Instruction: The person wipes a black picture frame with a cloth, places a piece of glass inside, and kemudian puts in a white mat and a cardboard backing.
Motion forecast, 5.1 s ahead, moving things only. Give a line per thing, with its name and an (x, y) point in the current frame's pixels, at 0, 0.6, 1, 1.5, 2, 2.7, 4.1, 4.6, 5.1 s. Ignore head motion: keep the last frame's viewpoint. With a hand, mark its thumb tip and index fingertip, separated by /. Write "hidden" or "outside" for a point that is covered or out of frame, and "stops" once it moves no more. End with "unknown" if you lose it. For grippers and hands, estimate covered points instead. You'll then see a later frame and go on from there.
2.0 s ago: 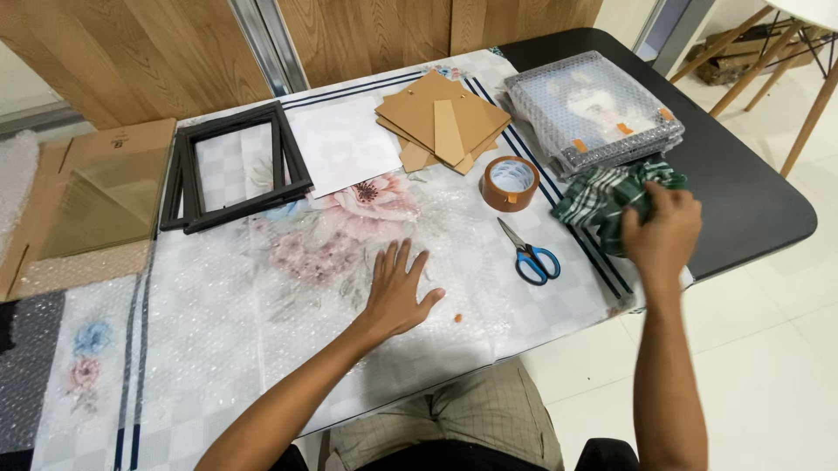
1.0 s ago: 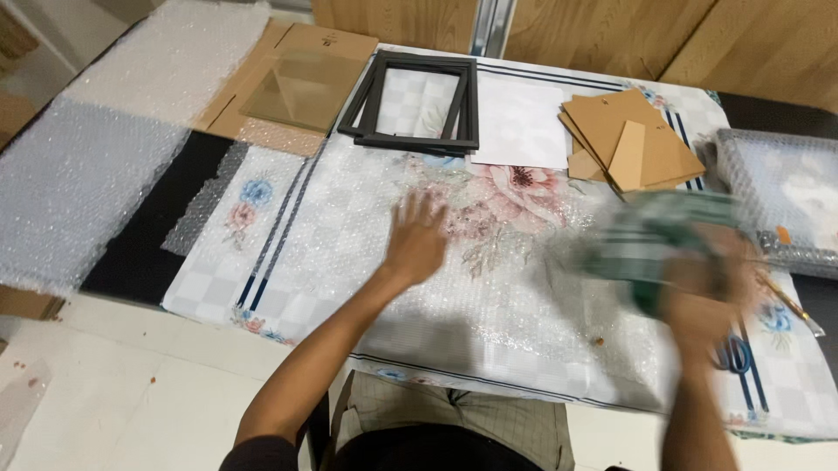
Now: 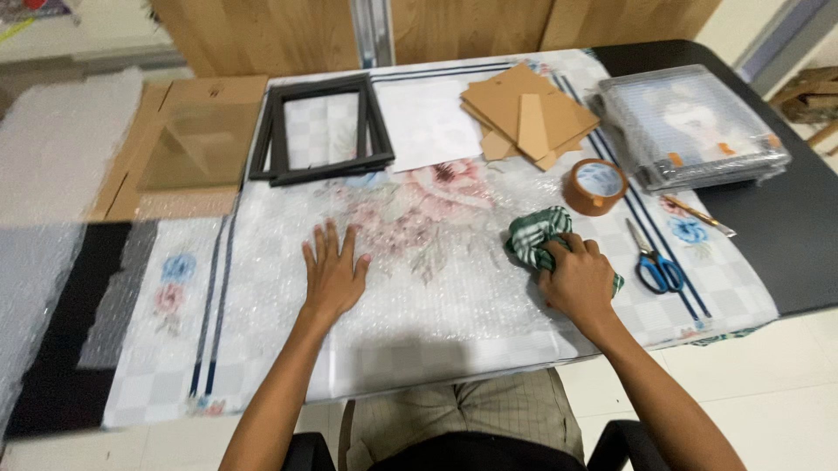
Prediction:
green checked cloth: (543, 241) (513, 247) (511, 195) (353, 220) (306, 213) (192, 247) (299, 294) (175, 320) (381, 226)
left hand: (370, 256)/(356, 229) (431, 262)/(417, 236) (431, 261)/(418, 230) (432, 251)/(420, 205) (323, 238)/(321, 220) (193, 263)/(190, 250) (330, 355)/(297, 296) (197, 338)/(179, 313) (367, 223)/(367, 206)
right hand: (540, 276)/(539, 251) (522, 284)/(519, 258) (514, 230)/(516, 201) (434, 239)/(427, 187) (450, 268)/(459, 229) (387, 282)/(386, 239) (338, 327)/(301, 292) (351, 317)/(346, 278) (424, 275)/(422, 241)

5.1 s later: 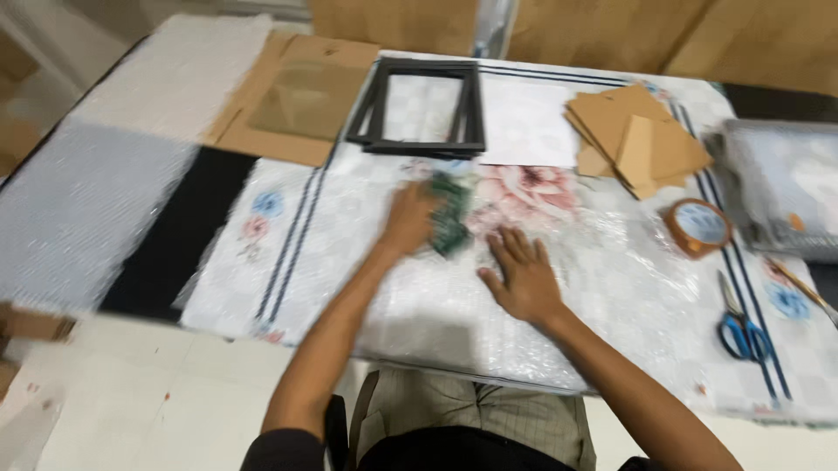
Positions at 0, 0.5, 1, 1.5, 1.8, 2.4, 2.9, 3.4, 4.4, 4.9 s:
green checked cloth: (448, 213) (512, 223) (565, 167) (570, 175) (570, 175) (570, 175) (563, 159) (556, 149) stops
black picture frame: (424, 106) (424, 106) (424, 106) (424, 106) (424, 106) (424, 106) (424, 106) (424, 106) (472, 155) (547, 253)
brown tape roll: (697, 226) (697, 226) (697, 226) (697, 226) (685, 225) (715, 218) stops
left hand: (437, 207)/(441, 191) (511, 216)/(501, 172) (667, 448)/outside (696, 411)/(667, 390) (628, 314)/(624, 277) (634, 270)/(624, 244) (531, 183)/(532, 152) (472, 226)/(474, 207) (379, 143)/(410, 141) (488, 240)/(470, 242)
right hand: (482, 271)/(488, 238) (500, 257)/(525, 200) (567, 212)/(601, 172) (725, 271)/(732, 253) (720, 254)/(722, 226) (656, 248)/(670, 230) (572, 216)/(578, 184) (496, 128)/(500, 126) (561, 162)/(557, 160) (613, 311)/(615, 317)

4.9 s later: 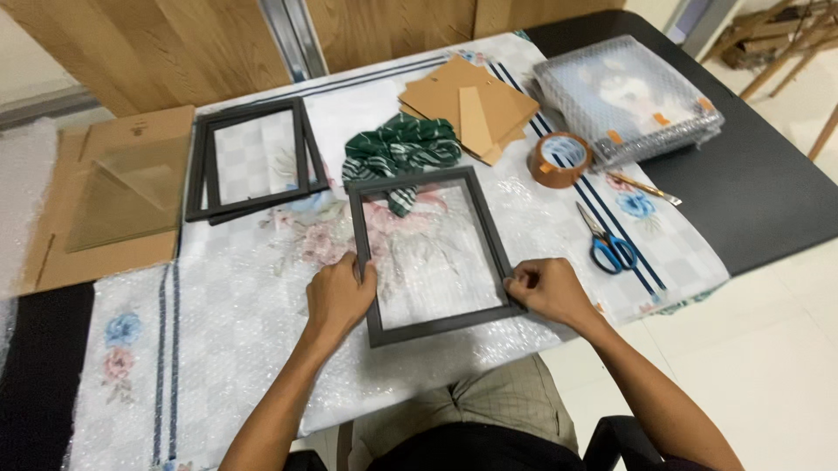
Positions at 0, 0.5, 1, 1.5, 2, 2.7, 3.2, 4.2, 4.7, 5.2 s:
green checked cloth: (399, 154) (399, 154) (404, 154) (396, 169) (349, 226) (471, 217) (497, 267) (369, 289) (398, 317) (487, 254)
black picture frame: (433, 255) (453, 285) (459, 289) (451, 283) stops
left hand: (375, 266)/(361, 273) (399, 297)/(375, 295) (397, 182)/(382, 158) (376, 169)/(384, 156) (402, 315)/(379, 286) (394, 317)/(381, 283) (389, 320)/(378, 285) (372, 320)/(373, 298) (387, 323)/(374, 289) (390, 320)/(385, 293)
right hand: (509, 284)/(513, 287) (575, 253)/(591, 250) (478, 200)/(479, 185) (401, 162)/(410, 105) (370, 241)/(352, 224) (498, 231)/(487, 209) (526, 277)/(518, 243) (392, 282)/(370, 265) (429, 325)/(409, 295) (515, 266)/(510, 233)

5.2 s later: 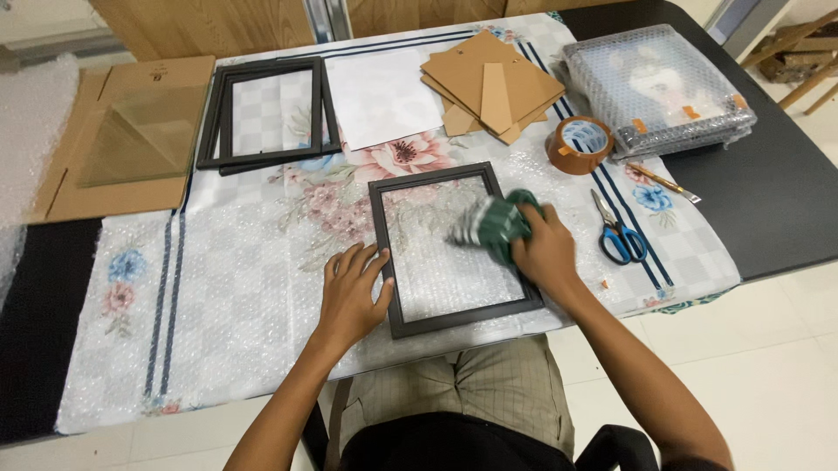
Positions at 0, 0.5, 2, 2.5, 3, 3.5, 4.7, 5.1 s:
green checked cloth: (495, 226) (529, 213) (540, 191) (313, 212) (465, 195) (437, 296) (358, 198) (480, 163)
black picture frame: (452, 247) (452, 245) (403, 255) (403, 255) (404, 254) (400, 254) (405, 260) (407, 256)
left hand: (390, 280)/(388, 254) (465, 324)/(454, 317) (325, 258)/(315, 272) (329, 260)/(319, 266) (327, 261)/(320, 260) (324, 257)/(319, 266) (332, 265)/(318, 268) (330, 262)/(318, 266)
right hand: (522, 242)/(521, 209) (549, 212)/(541, 208) (537, 186)/(543, 173) (337, 214)/(313, 207) (481, 199)/(478, 189) (441, 304)/(431, 276) (367, 192)/(372, 178) (486, 145)/(494, 141)

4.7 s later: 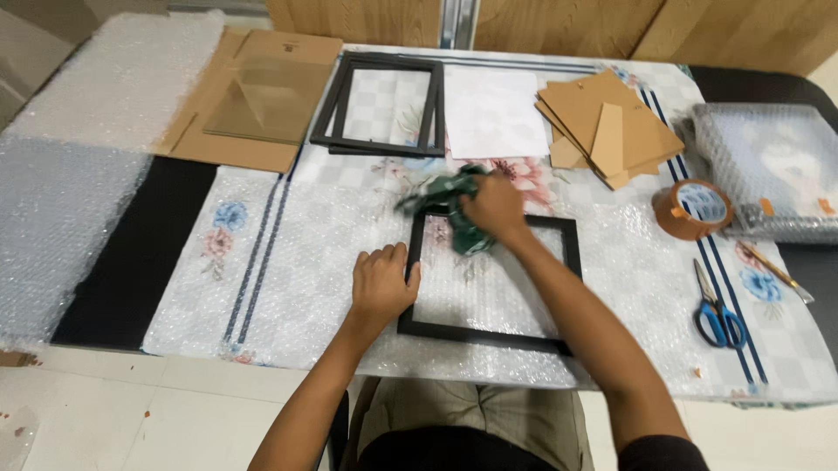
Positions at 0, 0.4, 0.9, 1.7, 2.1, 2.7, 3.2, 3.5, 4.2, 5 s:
green checked cloth: (452, 205) (581, 201) (587, 149) stops
black picture frame: (494, 280) (495, 276) (493, 277) (513, 241) (485, 285) (477, 275) (478, 270) stops
left hand: (419, 265)/(404, 264) (418, 262)/(404, 262) (422, 266)/(402, 261) (394, 226)/(395, 222) (385, 265)/(388, 266) (397, 257)/(390, 239) (405, 228)/(387, 224) (400, 224)/(386, 221) stops
right hand: (465, 202)/(471, 190) (596, 185)/(602, 182) (578, 220)/(594, 224) (636, 250)/(634, 238) (592, 312)/(581, 310) (555, 281)/(561, 251) (547, 260)/(562, 251) stops

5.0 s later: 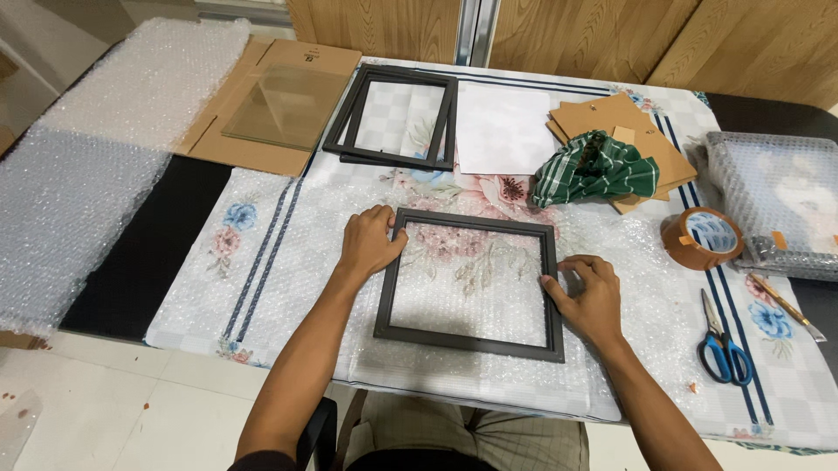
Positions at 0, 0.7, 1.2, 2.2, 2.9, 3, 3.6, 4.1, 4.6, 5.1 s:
green checked cloth: (594, 170) (594, 170) (579, 166) (447, 194) (572, 149) (575, 149) (568, 171) (568, 171) (568, 171) (575, 165)
black picture frame: (473, 283) (471, 284) (468, 284) (471, 281) (467, 284) (466, 281) (460, 280) (459, 282) (461, 280) (453, 290)
clear bubble wrap sheet: (429, 277) (429, 277) (429, 277) (429, 277) (429, 277) (429, 277) (432, 293) (435, 306) (444, 301) (439, 298)
left hand: (402, 233)/(391, 230) (401, 230)/(386, 229) (395, 227)/(382, 230) (399, 224)/(392, 215) (404, 227)/(403, 221) (419, 229)/(418, 224) (560, 277)/(553, 259) (555, 272)/(555, 252) (469, 251)/(463, 227) (565, 214)/(570, 195)
right hand: (545, 279)/(558, 271) (561, 214)/(591, 195) (587, 186)/(603, 157) (477, 209)/(466, 192) (575, 184)/(590, 154) (569, 186)/(605, 152) (635, 312)/(664, 320) (678, 317)/(729, 272) (698, 328)/(780, 229) (688, 318)/(728, 270)

